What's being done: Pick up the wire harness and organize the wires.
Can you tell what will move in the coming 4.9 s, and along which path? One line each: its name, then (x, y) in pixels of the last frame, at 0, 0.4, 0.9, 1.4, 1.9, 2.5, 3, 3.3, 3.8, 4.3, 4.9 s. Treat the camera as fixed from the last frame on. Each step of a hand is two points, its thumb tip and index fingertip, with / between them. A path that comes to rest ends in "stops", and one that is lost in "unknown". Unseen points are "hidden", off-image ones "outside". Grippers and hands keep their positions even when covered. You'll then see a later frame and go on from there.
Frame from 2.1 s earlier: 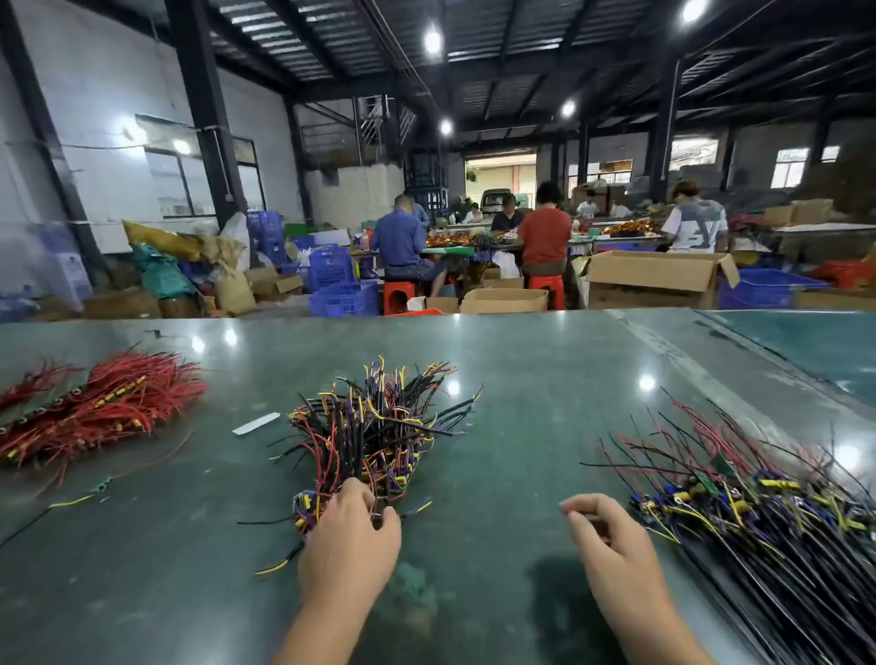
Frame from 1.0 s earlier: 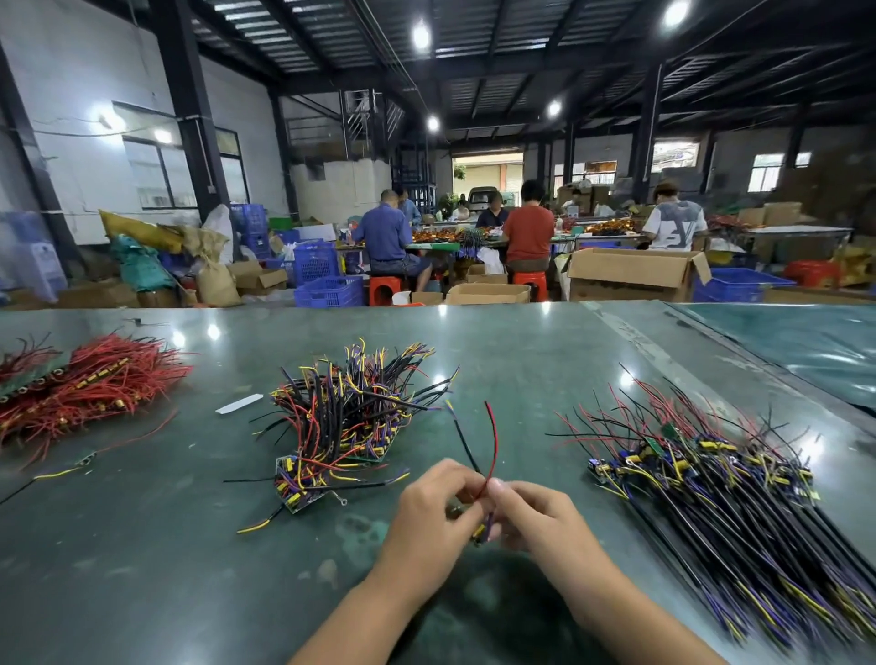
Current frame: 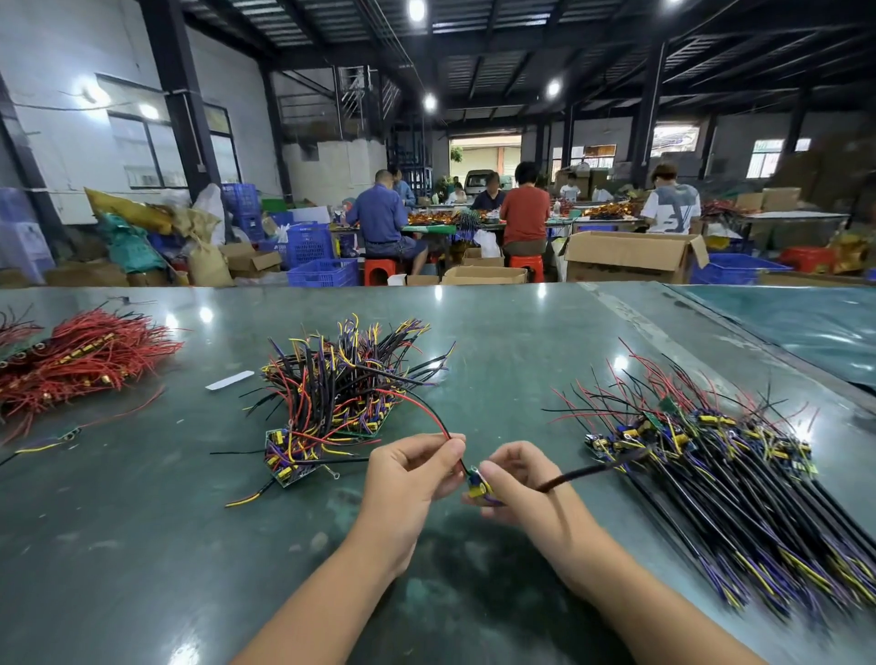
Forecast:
wire harness with small circuit board: (478, 484) (470, 492) (479, 480) (492, 475) (477, 471) (460, 459) (457, 461) (457, 456) (465, 470) (458, 469) (454, 470)
left hand: (463, 443)/(469, 446) (432, 427)/(445, 424) (398, 425)/(405, 416) (335, 412)/(353, 402) (467, 457)/(486, 473) (445, 441)/(453, 429) (447, 438)/(459, 435) (447, 434)/(459, 422) (491, 475)/(486, 463) (489, 489)/(475, 466) (486, 490)/(471, 466)
right hand: (477, 467)/(486, 477) (460, 501)/(460, 490) (470, 489)/(468, 477) (486, 475)/(492, 472) (470, 489)/(470, 474) (491, 464)/(490, 465) (504, 465)/(491, 453) (499, 466)/(494, 453) (502, 454)/(502, 448) (513, 448)/(507, 450) (504, 452)/(503, 457)

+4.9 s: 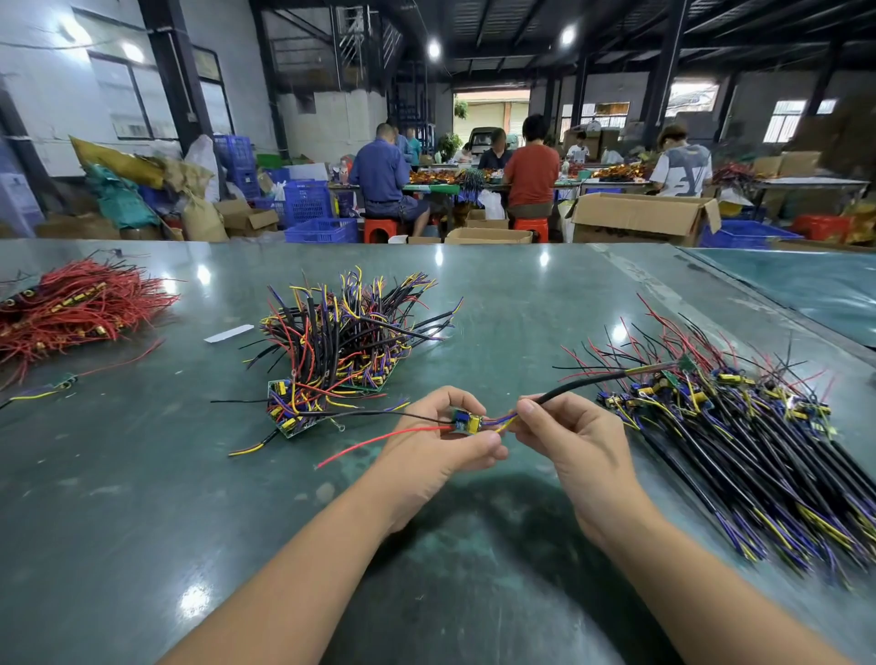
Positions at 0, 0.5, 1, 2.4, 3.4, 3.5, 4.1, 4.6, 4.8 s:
wire harness with small circuit board: (465, 422) (453, 413) (458, 416) (435, 399) (530, 374) (577, 377) (612, 395) hidden hidden
wire harness with small circuit board: hidden hidden hidden hidden hidden hidden hidden (281, 395) (276, 367)
left hand: (498, 443)/(484, 418) (483, 421)/(472, 410) (491, 432)/(477, 410) (460, 408)/(452, 394) (480, 417)/(468, 387) (473, 438)/(468, 403) (400, 392)/(417, 373) (276, 393)/(283, 381) (275, 364)/(282, 349)
right hand: (518, 405)/(517, 410) (513, 409)/(511, 405) (521, 407)/(517, 409) (630, 379)/(580, 380) (568, 418)/(552, 400) (611, 415)/(598, 418) (569, 412)/(576, 399) (594, 411)/(587, 404) (577, 417)/(574, 401)

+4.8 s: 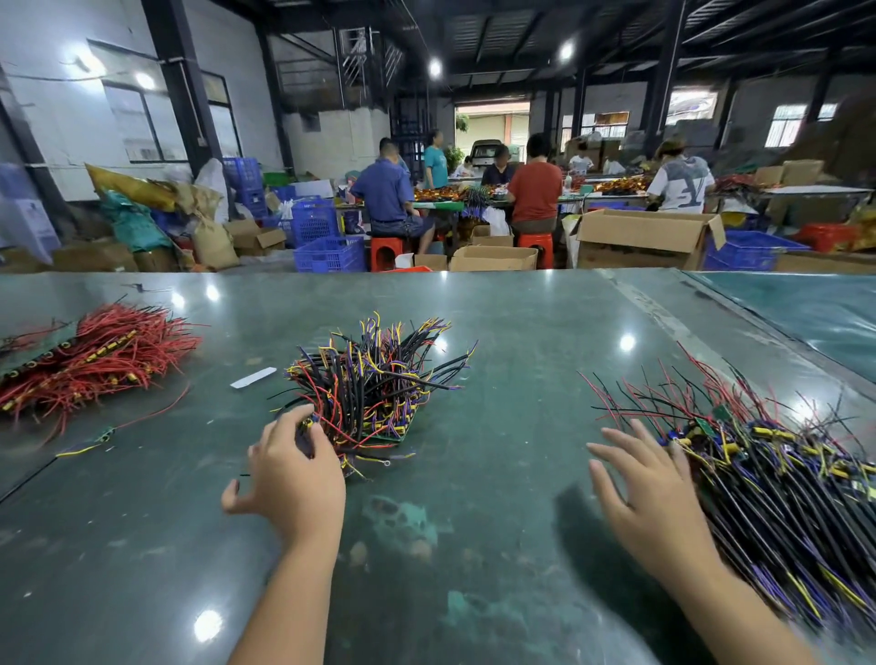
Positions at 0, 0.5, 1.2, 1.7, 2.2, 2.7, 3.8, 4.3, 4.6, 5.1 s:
wire harness with small circuit board: (308, 429) (397, 434) (509, 484) (514, 476) (535, 493) (523, 509) (515, 490) (504, 480) (503, 472) (507, 490)
left hand: (307, 426)/(313, 410) (395, 431)/(386, 421) (509, 482)/(500, 475) (502, 468)/(501, 473) (517, 483)/(515, 491) (483, 449)/(503, 484) (495, 477)/(500, 479) (512, 481)/(504, 473) (496, 461)/(496, 458) (540, 515)/(518, 485)
right hand: (594, 470)/(591, 454) (507, 519)/(493, 506) (515, 479)/(527, 497) (531, 486)/(557, 488) (529, 476)/(533, 484) (514, 495)/(519, 504) (532, 484)/(534, 486) (544, 489)/(547, 476) (548, 490)/(550, 469) (543, 474)/(559, 472)

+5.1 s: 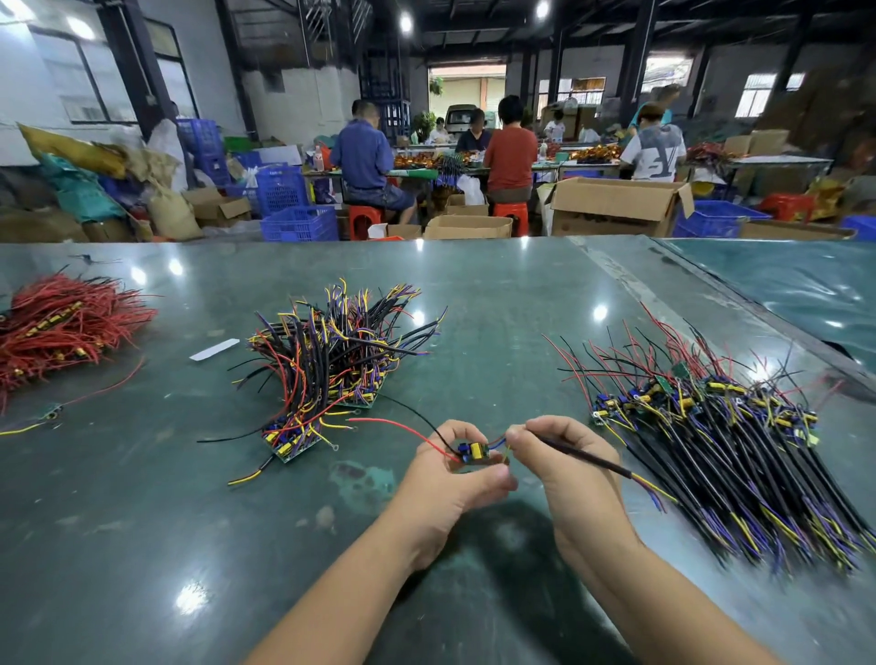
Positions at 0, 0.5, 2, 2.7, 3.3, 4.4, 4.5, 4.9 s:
wire harness with small circuit board: (474, 451) (447, 438) (411, 432) (638, 400) (611, 406) hidden hidden hidden
bunch of joined wire harnesses: (293, 429) (293, 429) (293, 429) (293, 429) (291, 424) (358, 390) (400, 400) (491, 428)
left hand: (506, 473)/(485, 446) (474, 447)/(458, 434) (432, 445)/(425, 429) (413, 428)/(403, 387) (294, 426)/(274, 400) (394, 403)/(382, 389) (432, 421)/(420, 403) (465, 450)/(482, 424)
right hand: (509, 434)/(524, 431) (526, 412)/(520, 403) (520, 438)/(558, 377) (661, 404)/(660, 408) (622, 425)/(627, 407) (497, 451)/(480, 438) (483, 445)/(477, 425) (513, 430)/(498, 431)

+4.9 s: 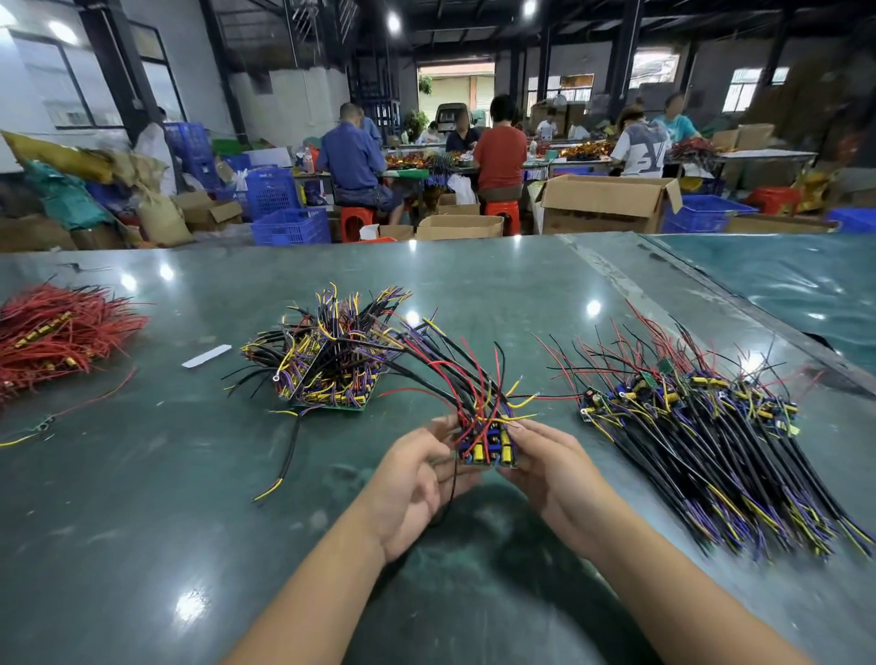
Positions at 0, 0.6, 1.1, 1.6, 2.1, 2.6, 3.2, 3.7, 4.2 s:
bunch of joined wire harnesses: (479, 428) (476, 443) (472, 447) (470, 445) (473, 454) (468, 447) (319, 415) (317, 420) (316, 427)
small bunch of joined wire harnesses: hidden hidden hidden hidden hidden hidden (564, 416) (513, 429) (470, 454)
left hand: (455, 450)/(471, 425) (478, 462)/(489, 451) (471, 461)/(485, 449) (477, 460)/(486, 447) (481, 464)/(492, 453) (469, 455)/(491, 448) (331, 412)/(337, 419) (312, 377)/(299, 374) (463, 434)/(485, 436)
right hand: (501, 429)/(486, 431) (484, 454)/(479, 447) (497, 453)/(478, 450) (489, 451)/(477, 444) (497, 450)/(480, 451) (498, 434)/(480, 439) (562, 398)/(565, 406) (522, 411)/(515, 427) (493, 438)/(482, 441)

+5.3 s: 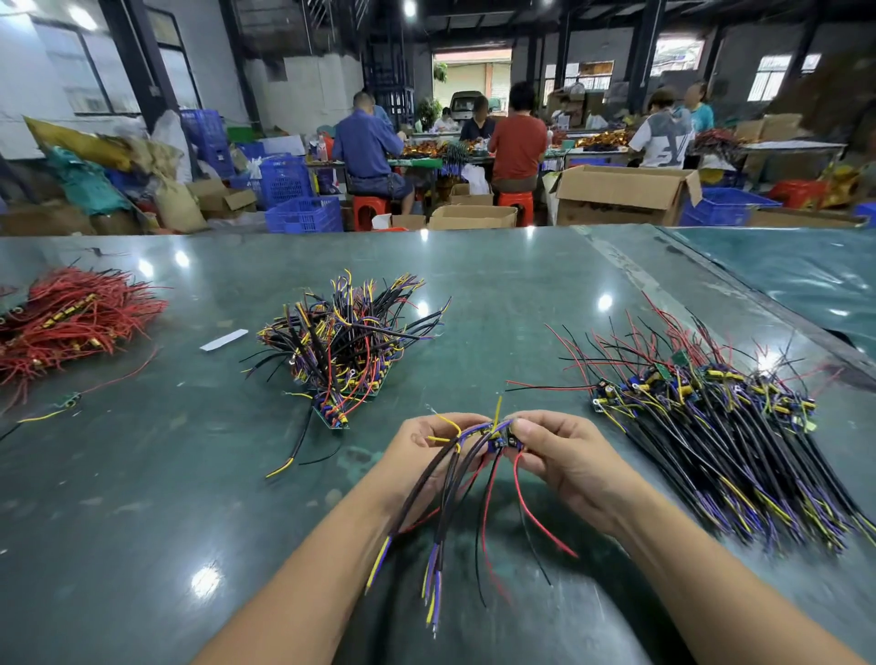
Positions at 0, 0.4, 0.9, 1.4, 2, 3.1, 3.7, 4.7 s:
small bunch of joined wire harnesses: (479, 443) (362, 407) (332, 423) stops
wire harness with small circuit board: (515, 437) (529, 423) (547, 423) (502, 434) (495, 443) (484, 447) (518, 433) (452, 424)
left hand: (496, 444)/(500, 432) (371, 405)/(363, 384) (366, 404)/(303, 337) (509, 446)/(514, 432) (483, 433)/(496, 446) (415, 382)/(436, 429) (325, 358)/(381, 389) (430, 405)/(450, 421)
right hand: (513, 428)/(499, 430) (527, 415)/(528, 412) (537, 406)/(543, 415) (502, 419)/(523, 437) (477, 449)/(495, 454) (477, 459)/(500, 462) (516, 443)/(529, 444) (511, 467)/(497, 401)

